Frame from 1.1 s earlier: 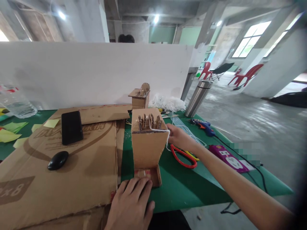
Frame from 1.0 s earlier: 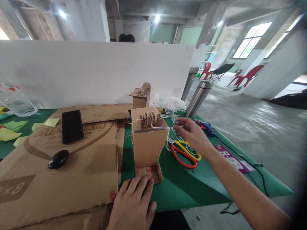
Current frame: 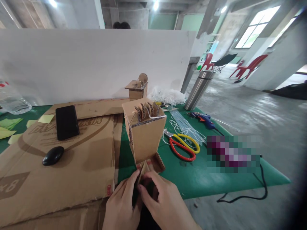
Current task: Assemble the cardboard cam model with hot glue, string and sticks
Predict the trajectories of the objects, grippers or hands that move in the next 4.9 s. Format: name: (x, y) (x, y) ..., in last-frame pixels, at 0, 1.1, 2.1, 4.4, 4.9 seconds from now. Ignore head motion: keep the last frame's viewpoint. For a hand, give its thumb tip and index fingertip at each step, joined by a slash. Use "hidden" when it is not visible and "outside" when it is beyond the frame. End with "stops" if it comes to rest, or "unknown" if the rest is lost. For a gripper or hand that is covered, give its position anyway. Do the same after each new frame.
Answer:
small cardboard strip: (142, 174) (140, 173) (138, 173) (135, 172) (135, 172)
left hand: (134, 188)/(139, 172) (132, 197)/(142, 176) (135, 157)/(132, 152) (132, 155)/(132, 160) (132, 156)/(131, 160)
right hand: (142, 184)/(139, 185) (143, 181)/(139, 165) (145, 184)/(142, 182) unknown

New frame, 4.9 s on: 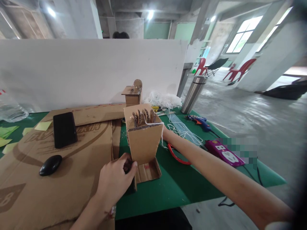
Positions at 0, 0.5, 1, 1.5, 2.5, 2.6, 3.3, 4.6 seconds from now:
yellow pencil with purple dots: hidden hidden (257, 149) (204, 214) (177, 193) (178, 193) (177, 192) (195, 199)

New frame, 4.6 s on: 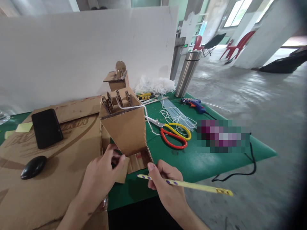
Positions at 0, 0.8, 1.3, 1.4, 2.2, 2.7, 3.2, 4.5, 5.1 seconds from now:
large cardboard cam model: (126, 127) (126, 127) (126, 127) (126, 127) (130, 132) (134, 129) stops
small cardboard strip: (122, 170) (130, 170) (130, 167) (130, 166) (142, 172) (164, 168) (164, 164) stops
yellow pencil with purple dots: (185, 185) (157, 201) (152, 197) (150, 197) (166, 198) (198, 193) (200, 190) (203, 193) (215, 209)
left hand: (122, 156)/(120, 153) (117, 167)/(117, 164) (120, 167)/(122, 162) (120, 167)/(122, 162) (129, 168)/(132, 162) (144, 168)/(146, 162) (147, 166)/(148, 162) (145, 165)/(157, 155) (153, 164)/(157, 156)
right hand: (149, 163)/(156, 185) (140, 183)/(140, 188) (139, 177)/(138, 184) (138, 176)/(136, 182) (155, 179)/(153, 185) (180, 171)/(179, 177) (177, 165)/(177, 170) (176, 165)/(176, 171) (190, 180)/(178, 185)

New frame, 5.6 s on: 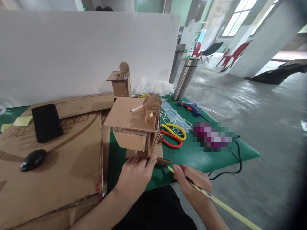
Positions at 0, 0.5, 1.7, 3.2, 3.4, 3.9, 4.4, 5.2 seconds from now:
large cardboard cam model: (137, 127) (138, 127) (139, 127) (139, 128) (128, 123) (118, 120) stops
small cardboard strip: (162, 162) (162, 162) (163, 161) (141, 178) (140, 183) (144, 173) stops
yellow pencil with purple dots: (209, 195) (209, 197) (210, 197) (177, 187) (165, 177) (163, 170) (176, 153) (175, 153)
left hand: (146, 160)/(154, 154) (144, 161)/(153, 154) (144, 162)/(152, 154) (127, 171)/(132, 171) (127, 175)/(133, 175) (135, 182)/(140, 177) (138, 180)/(144, 176) (139, 178)/(144, 176)
right hand: (174, 165)/(178, 183) (174, 165)/(179, 184) (173, 164)/(178, 183) (158, 166)/(150, 158) (148, 160)/(141, 154) (142, 151)/(141, 152) (148, 148)/(154, 163) (146, 153)/(156, 163)

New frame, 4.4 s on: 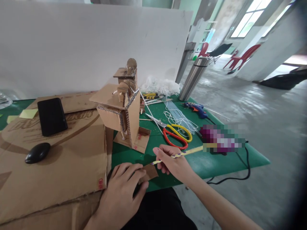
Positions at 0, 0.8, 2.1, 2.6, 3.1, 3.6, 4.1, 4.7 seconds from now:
yellow pencil with purple dots: (182, 155) (181, 155) (180, 154) (181, 154) (180, 154) (179, 155) (186, 154) (172, 154)
right hand: (153, 148)/(159, 163) (150, 152)/(160, 163) (152, 154)/(163, 164) (152, 155)/(163, 165) (152, 157)/(165, 167) (152, 158)/(166, 169) (158, 147)/(168, 165) (174, 161)/(170, 153)

